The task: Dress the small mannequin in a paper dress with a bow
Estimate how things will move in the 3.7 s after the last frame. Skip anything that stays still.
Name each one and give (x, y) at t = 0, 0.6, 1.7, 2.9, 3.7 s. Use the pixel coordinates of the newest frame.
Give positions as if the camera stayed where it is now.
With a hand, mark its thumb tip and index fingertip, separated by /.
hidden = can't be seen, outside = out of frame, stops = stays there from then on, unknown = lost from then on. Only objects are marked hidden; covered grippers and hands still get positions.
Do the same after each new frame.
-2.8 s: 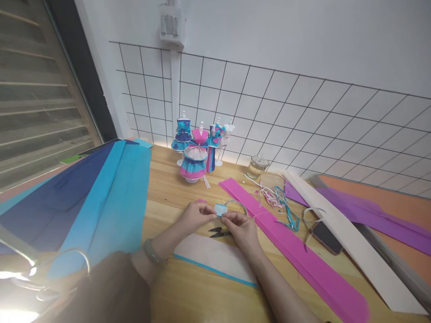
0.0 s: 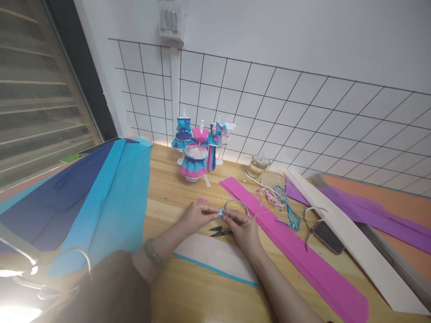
left hand: (221, 215)/(222, 213) (219, 215)/(220, 214) (219, 216)/(217, 217) (219, 219)/(220, 217) (223, 224)/(225, 206)

